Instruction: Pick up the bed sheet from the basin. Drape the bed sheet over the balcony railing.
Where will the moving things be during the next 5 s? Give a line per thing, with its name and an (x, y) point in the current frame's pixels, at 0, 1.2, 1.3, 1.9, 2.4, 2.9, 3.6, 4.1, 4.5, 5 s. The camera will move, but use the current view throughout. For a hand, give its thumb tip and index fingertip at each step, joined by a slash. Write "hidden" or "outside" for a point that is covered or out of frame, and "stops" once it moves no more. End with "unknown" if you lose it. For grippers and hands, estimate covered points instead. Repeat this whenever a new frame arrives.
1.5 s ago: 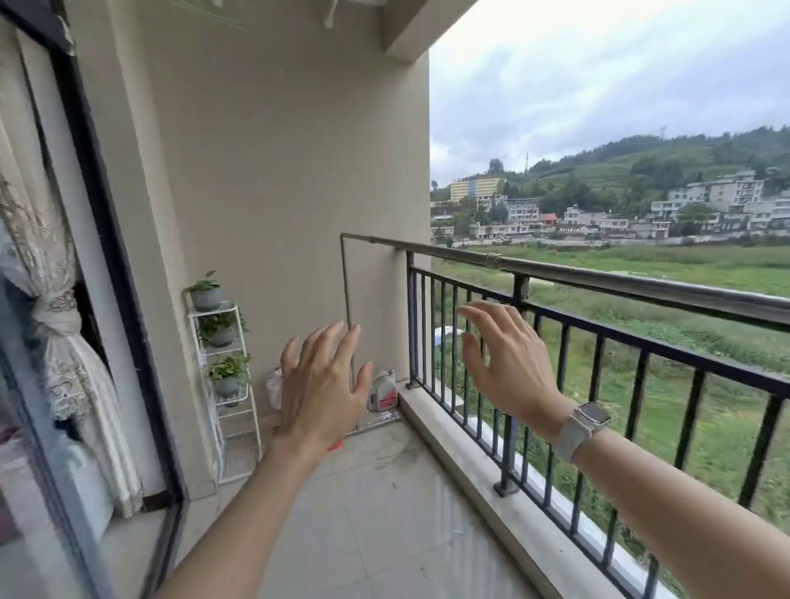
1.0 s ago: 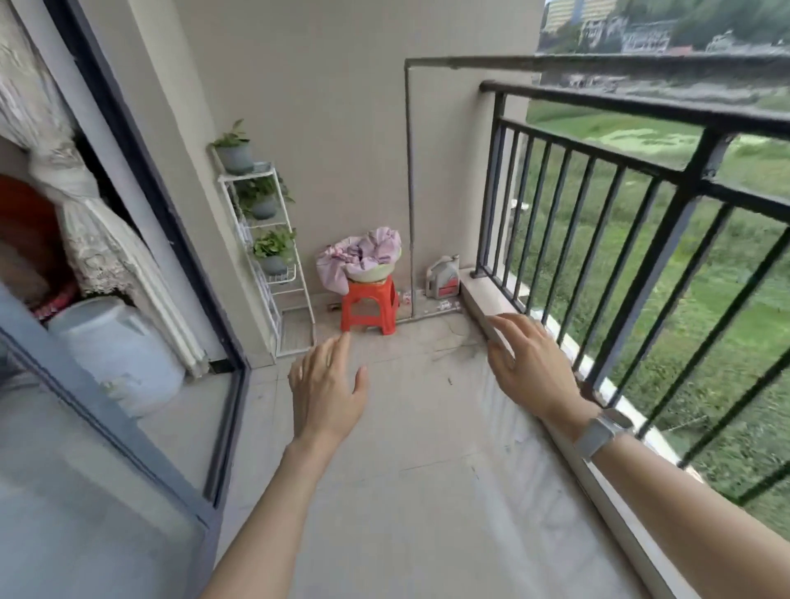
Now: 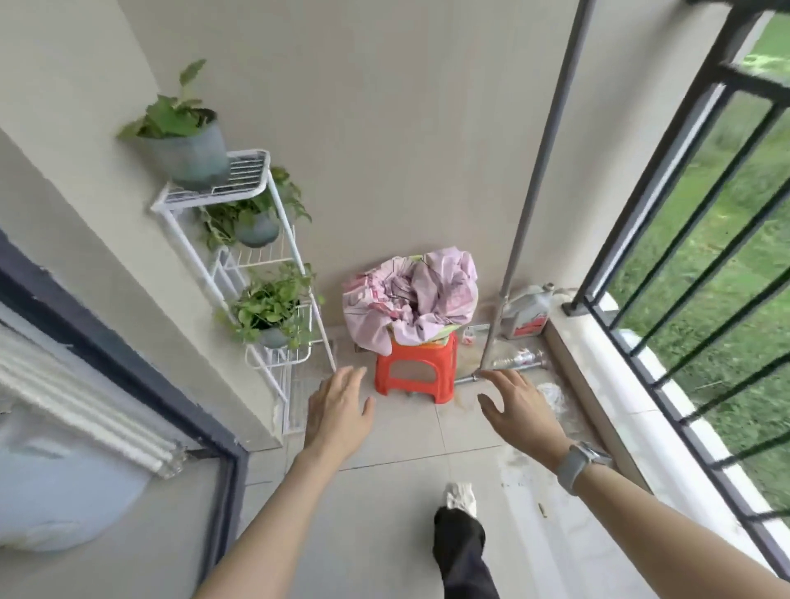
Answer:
pink patterned bed sheet: (410, 296) (411, 288) (411, 280) (415, 160) (414, 133) (433, 117) (439, 37) (428, 67) outside outside
left hand: (369, 396)/(360, 368) (397, 286)/(406, 286) (396, 276)/(402, 276) (414, 119)/(415, 124) (420, 65)/(416, 68) (382, 43)/(386, 41) outside outside outside outside
right hand: (480, 396)/(479, 373) (429, 302)/(434, 295) (442, 283)/(442, 284) (465, 121)/(463, 119) (421, 90)/(427, 99) (503, 51)/(494, 56) outside (452, 33)/(451, 35) outside outside

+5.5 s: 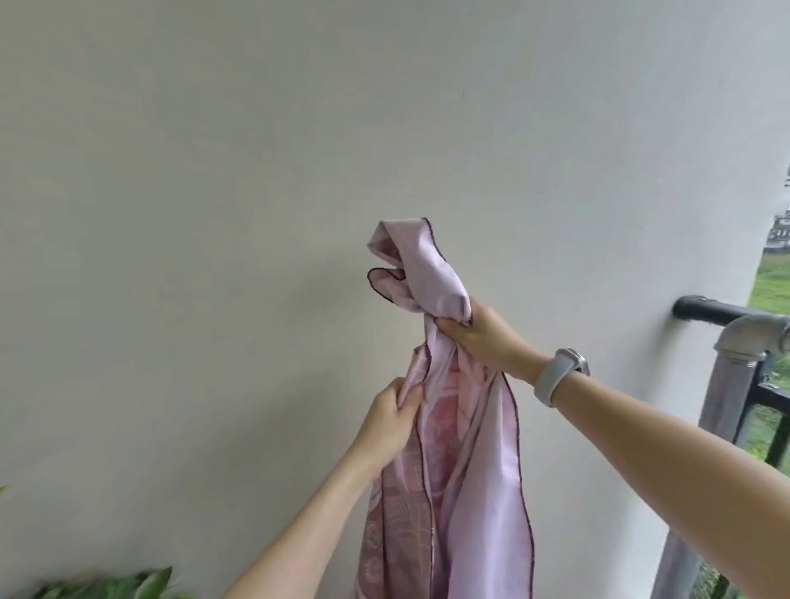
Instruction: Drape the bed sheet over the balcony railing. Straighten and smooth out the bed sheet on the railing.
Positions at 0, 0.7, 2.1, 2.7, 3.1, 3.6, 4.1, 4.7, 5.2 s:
pink patterned bed sheet: (447, 451) (523, 232) hidden hidden hidden hidden hidden hidden hidden
left hand: (420, 383)/(426, 395) (410, 67)/(417, 93) unknown
right hand: (435, 316)/(436, 317) (668, 42)/(683, 59) unknown

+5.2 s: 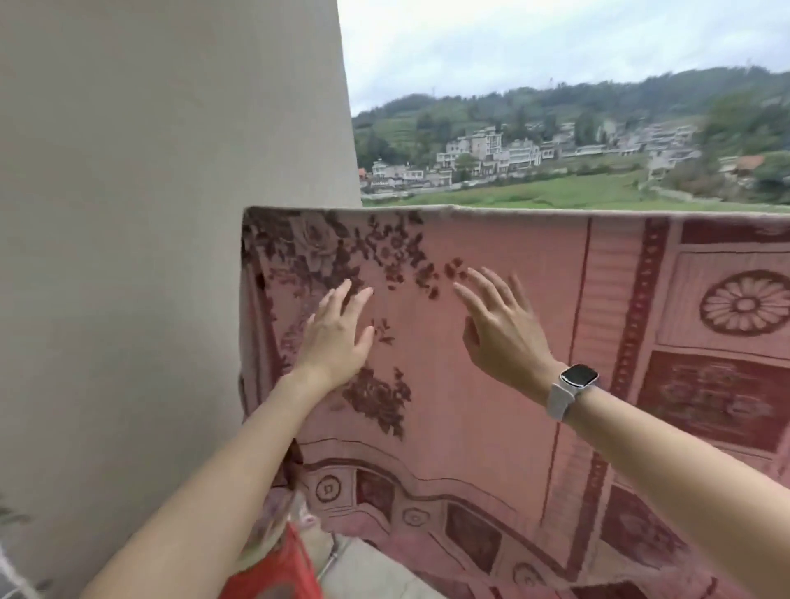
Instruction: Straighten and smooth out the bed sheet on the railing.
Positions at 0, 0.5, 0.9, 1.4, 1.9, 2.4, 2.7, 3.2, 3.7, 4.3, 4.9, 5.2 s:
pink patterned bed sheet: (506, 395) (506, 395) (325, 290) (313, 277) (370, 243) (461, 265) (532, 273) (530, 312) (366, 277) (313, 265) (304, 275) (317, 281)
left hand: (375, 323)/(373, 283) (219, 296)/(218, 281) (241, 250)/(238, 244) (226, 211)/(233, 216) (289, 126)/(294, 121) (427, 120)/(434, 112) (521, 109)/(530, 97) (547, 219)/(561, 200) (319, 196)/(330, 186) (276, 181)/(281, 181) (258, 218)/(260, 215) (279, 237)/(271, 227)
right hand: (480, 322)/(466, 286) (288, 273)/(284, 263) (269, 227)/(276, 215) (288, 192)/(283, 194) (388, 123)/(383, 118) (584, 111)/(578, 98) (728, 87)/(745, 80) (671, 152)/(683, 137) (363, 188)/(379, 174) (307, 173)/(319, 174) (299, 197)/(306, 201) (300, 217)/(307, 217)

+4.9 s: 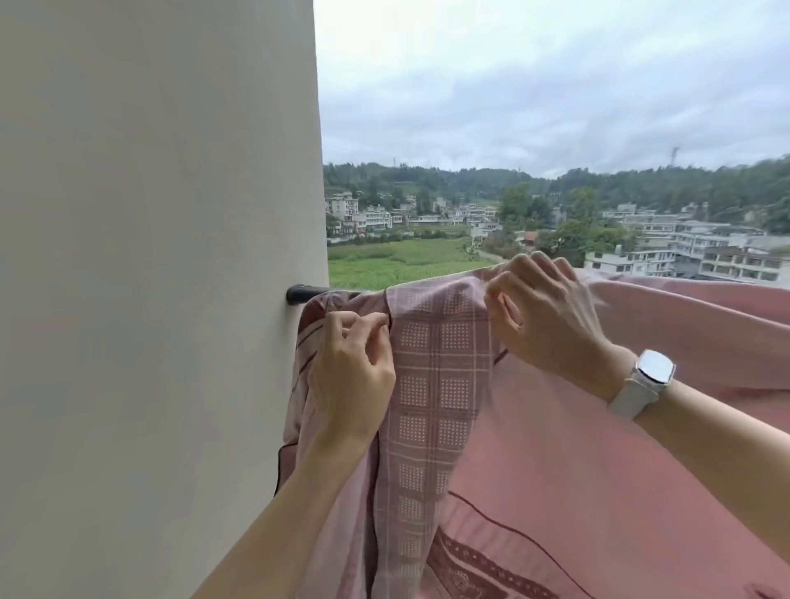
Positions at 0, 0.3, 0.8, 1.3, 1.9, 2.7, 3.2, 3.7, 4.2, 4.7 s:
pink patterned bed sheet: (531, 445) (535, 448) (540, 437) (540, 374) (542, 440) (478, 419) (434, 424) (542, 443) (764, 440) outside
left hand: (385, 328)/(383, 320) (420, 361)/(377, 338) (340, 263)/(335, 267) (407, 215)/(384, 208) (418, 285)/(419, 285) (303, 301)/(298, 313) (240, 294)/(221, 284) (536, 339)/(529, 291) (777, 307)/(748, 252) outside
right hand: (492, 292)/(499, 298) (495, 327)/(496, 326) (510, 327)/(507, 309) (601, 213)/(596, 213) (481, 320)/(487, 292) (392, 284)/(393, 272) (404, 296)/(400, 291) (589, 337)/(598, 306) outside outside

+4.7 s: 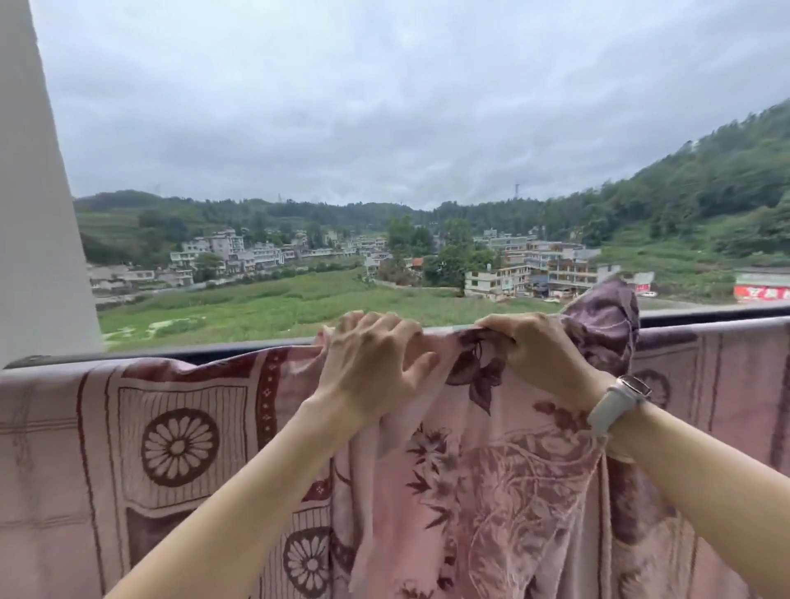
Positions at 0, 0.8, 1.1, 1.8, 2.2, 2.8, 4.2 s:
pink patterned bed sheet: (432, 463) (357, 501) (357, 501) (6, 552) (29, 552) (66, 512) (104, 505)
left hand: (437, 350)/(420, 321) (248, 378)/(250, 358) (8, 421)/(15, 383) outside outside outside outside
right hand: (495, 335)/(479, 328) (358, 363)/(346, 335) (105, 408)/(105, 374) outside outside outside (46, 347)/outside

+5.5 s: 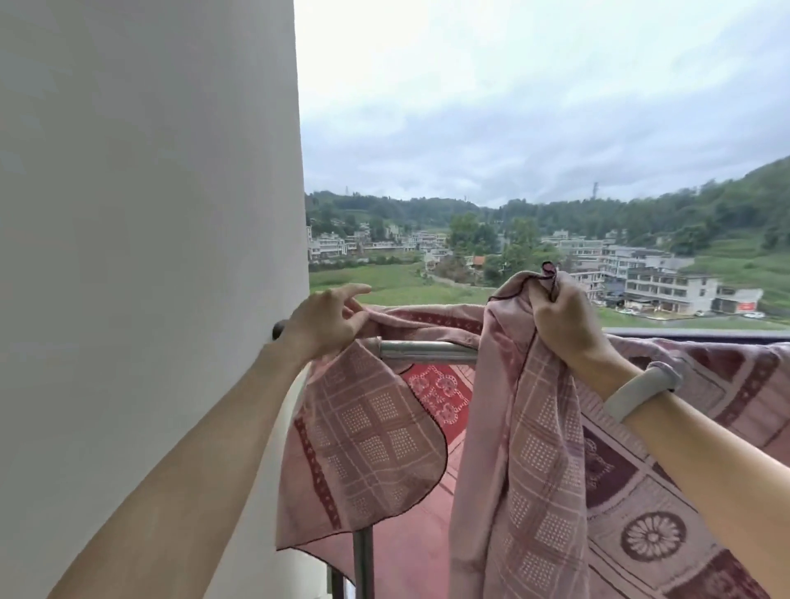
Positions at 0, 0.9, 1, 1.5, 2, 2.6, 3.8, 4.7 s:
pink patterned bed sheet: (549, 457) (645, 458) (662, 467) (696, 570) (744, 592) (692, 541) (644, 533) (658, 545)
left hand: (370, 313)/(374, 283) (469, 293)/(471, 286) (467, 304)/(474, 293) (541, 461)/(496, 422) (501, 584)/(510, 576) (493, 436)/(497, 440) (517, 507)/(488, 468) (448, 511)/(442, 494)
right hand: (524, 279)/(519, 284) (524, 273)/(512, 287) (524, 310)/(517, 320) (581, 344)/(607, 340) (599, 403)/(616, 368) (477, 572)/(461, 512) (519, 506)/(512, 472) (529, 505)/(547, 529)

